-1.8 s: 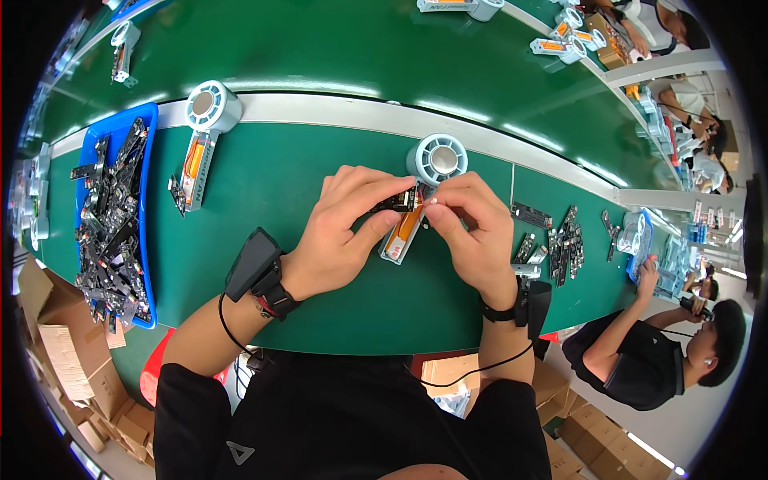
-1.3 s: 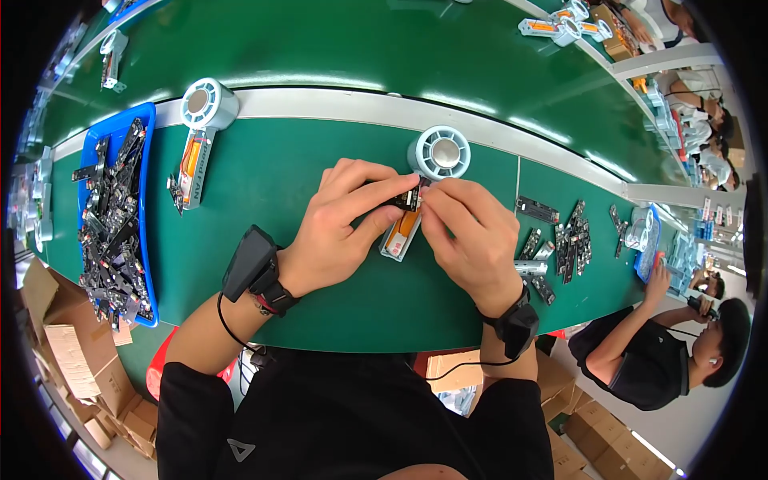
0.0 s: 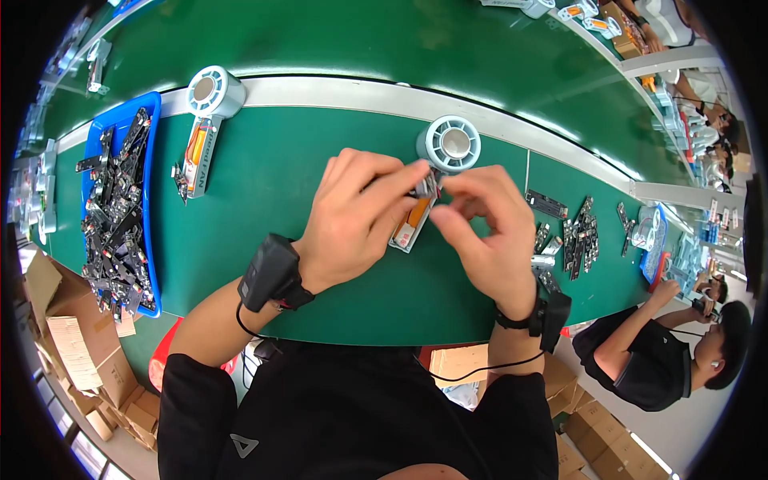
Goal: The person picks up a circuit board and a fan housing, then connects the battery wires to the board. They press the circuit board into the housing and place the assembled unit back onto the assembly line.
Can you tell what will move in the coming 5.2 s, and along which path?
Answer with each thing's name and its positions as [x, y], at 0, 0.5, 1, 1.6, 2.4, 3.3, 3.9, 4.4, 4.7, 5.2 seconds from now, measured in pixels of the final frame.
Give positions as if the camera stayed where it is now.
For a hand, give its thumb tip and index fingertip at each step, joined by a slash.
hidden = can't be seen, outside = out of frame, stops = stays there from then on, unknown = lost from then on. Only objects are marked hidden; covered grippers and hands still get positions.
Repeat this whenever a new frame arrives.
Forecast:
black circuit board: [418, 188] [395, 194] [403, 190] [401, 189] [406, 210] [425, 200] [417, 203] [433, 231] [450, 227] [441, 223]
left hand: [400, 201]/[424, 170] [383, 202]/[408, 174] [396, 200]/[425, 181] [397, 203]/[429, 187] [408, 209]/[452, 192] [463, 204]/[467, 193] [441, 209]/[440, 186] [440, 201]/[436, 189] [449, 203]/[438, 193] [447, 196]/[432, 186]
right hand: [437, 212]/[445, 190] [444, 204]/[453, 185] [433, 201]/[445, 189] [437, 205]/[460, 196] [451, 213]/[473, 201] [474, 182]/[474, 174] [458, 192]/[457, 180] [459, 207]/[457, 186] [466, 198]/[463, 186] [465, 191]/[465, 180]

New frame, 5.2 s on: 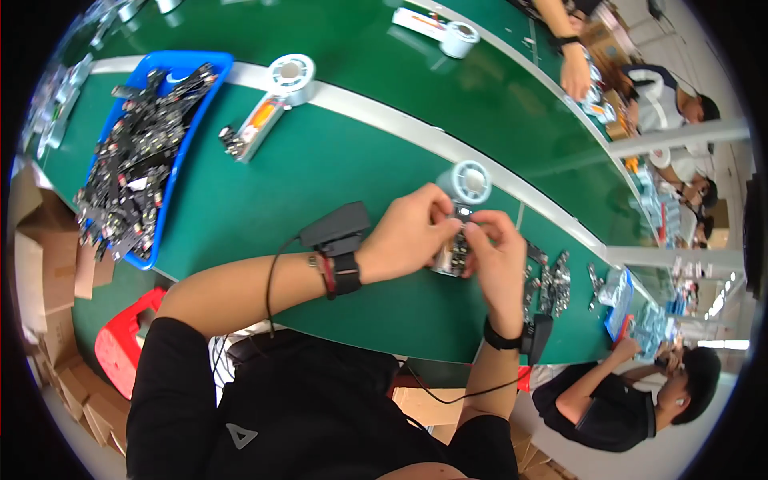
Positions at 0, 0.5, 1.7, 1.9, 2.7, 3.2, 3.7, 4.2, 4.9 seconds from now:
light blue fan housing: [461, 212] [465, 217] [480, 81] [459, 68] [415, 48] [415, 48] [415, 48] [415, 48] hidden
black circuit board: [458, 242] [458, 249] [490, 90] [477, 77] [424, 63] [424, 63] [424, 63] [424, 63] hidden
light blue fan housing: [275, 103] [275, 103] [275, 103] [295, 105] [390, 157] stops
black circuit board: [232, 142] [232, 142] [268, 153] [274, 154] [346, 182] [363, 171] [326, 170] [347, 172] [356, 173]
left hand: [461, 227]/[448, 218] [452, 234]/[446, 221] [267, 157]/[261, 107] [276, 168]/[272, 126] [374, 203]/[384, 154] [336, 171]/[362, 156] [317, 172]/[328, 150] [355, 178]/[373, 154] [358, 181]/[374, 166]
right hand: [473, 228]/[474, 220] [465, 234]/[467, 233] [487, 110]/[495, 111] [472, 94]/[481, 83] [386, 184]/[382, 172] [388, 169]/[388, 162] [386, 172]/[386, 163] [377, 177]/[381, 168] [379, 177]/[385, 166]

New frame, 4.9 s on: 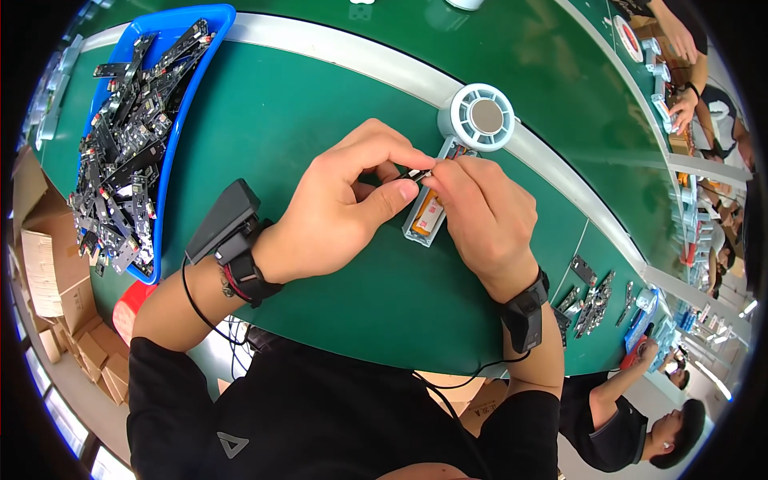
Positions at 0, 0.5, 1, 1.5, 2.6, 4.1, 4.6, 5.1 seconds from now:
black circuit board: [406, 178] [411, 166] [397, 175] [413, 172] [425, 183] [421, 175] [401, 175] [410, 170]
left hand: [405, 185]/[428, 166] [410, 185]/[418, 149] [410, 186]/[428, 148] [413, 191]/[435, 152] [418, 201]/[447, 167] [413, 190]/[439, 158] [412, 188]/[437, 153] [403, 184]/[422, 163]
right hand: [432, 176]/[443, 166] [452, 211]/[459, 190] [456, 189]/[459, 164] [458, 179]/[456, 161] [463, 188]/[467, 183] [459, 177]/[462, 166] [454, 179]/[457, 170] [448, 174]/[448, 159]

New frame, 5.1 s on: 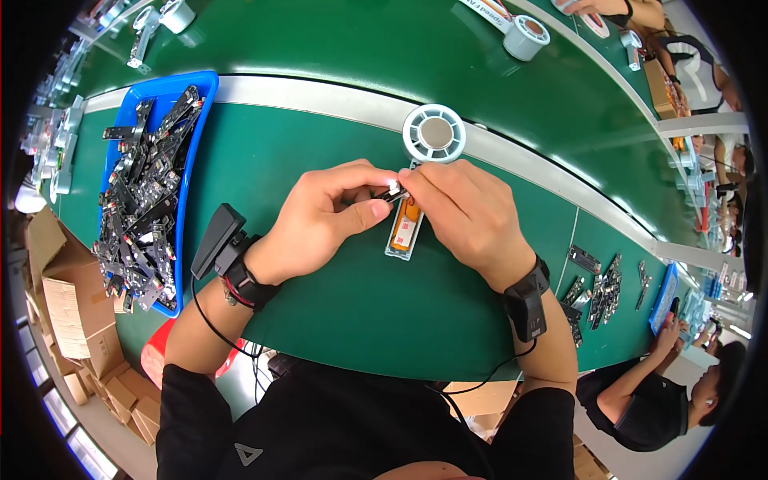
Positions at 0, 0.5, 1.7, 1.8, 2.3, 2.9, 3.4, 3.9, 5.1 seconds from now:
light blue fan housing: [420, 174] [423, 175] [424, 184] [425, 183] [434, 166] [402, 94] outside outside outside
black circuit board: [386, 193] [393, 190] [379, 304] [382, 301] [412, 259] [317, 129] outside hidden [161, 12]
light blue fan housing: [509, 25] [509, 25] [509, 25] [509, 25] [509, 25] [509, 25] [509, 25] outside [473, 205]
left hand: [382, 206]/[397, 185] [401, 187]/[417, 155] [419, 184]/[422, 165] [421, 182]/[424, 163] [437, 174]/[424, 158] [436, 152]/[404, 127] [415, 109]/[389, 106] [383, 120]/[370, 118] [444, 273]/[484, 251]
right hand: [422, 190]/[416, 177] [428, 185]/[428, 168] [446, 160]/[449, 152] [448, 156]/[451, 147] [454, 156]/[454, 149] [434, 115]/[455, 116] outside [305, 6]/outside [462, 282]/[462, 251]

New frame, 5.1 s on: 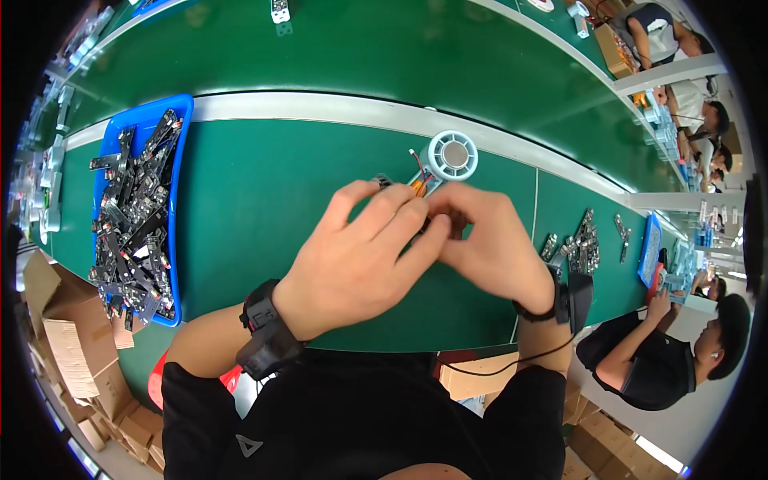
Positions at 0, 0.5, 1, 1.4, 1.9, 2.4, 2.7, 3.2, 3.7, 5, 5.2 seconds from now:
black circuit board: [383, 182] [401, 210] [392, 180] [407, 189] [401, 202] [405, 192] [407, 196] [409, 197] [413, 201] [425, 214] [428, 215]
left hand: [414, 242]/[444, 213] [410, 219]/[406, 202] [401, 196]/[411, 190] [403, 198]/[418, 188] [416, 207]/[416, 199] [416, 199]/[417, 187] [418, 201]/[421, 186] [407, 211]/[419, 177] [405, 215]/[422, 182] [417, 225]/[433, 190] [421, 227]/[440, 196]
right hand: [434, 251]/[429, 222] [426, 220]/[423, 204] [422, 198]/[421, 190] [424, 195]/[423, 184] [431, 196]/[429, 184] [441, 206]/[440, 192] [444, 222]/[437, 214] [442, 196]/[436, 174] [438, 202]/[436, 192] [440, 191]/[431, 174] [447, 194]/[437, 183]

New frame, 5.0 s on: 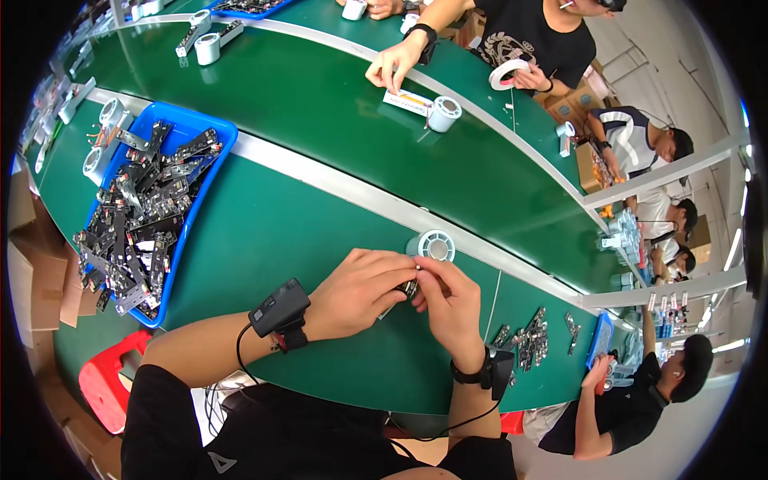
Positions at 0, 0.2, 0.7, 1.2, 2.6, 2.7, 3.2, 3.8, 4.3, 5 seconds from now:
light blue fan housing: [422, 260] [427, 259] [418, 270] [414, 270] [421, 268] [422, 266] [422, 269] [422, 264] [417, 261] [426, 240]
black circuit board: [407, 289] [409, 291] [404, 280] [402, 277] [403, 270] [402, 269] [407, 295] [417, 293] [420, 295] [428, 260]
left hand: [398, 297]/[418, 271] [401, 300]/[421, 277] [392, 288]/[414, 268] [393, 287]/[417, 267] [417, 274]/[415, 266] [416, 272]/[413, 272] [412, 278]/[415, 279] [421, 277]/[410, 273] [420, 275]/[411, 274] [415, 259]/[399, 247]
right hand: [421, 274]/[416, 258] [426, 276]/[421, 267] [418, 285]/[419, 278] [415, 280]/[422, 270] [430, 269]/[431, 263] [427, 269]/[428, 262] [426, 288]/[428, 276] [429, 275]/[434, 266] [425, 273]/[424, 268] [417, 268]/[431, 272]

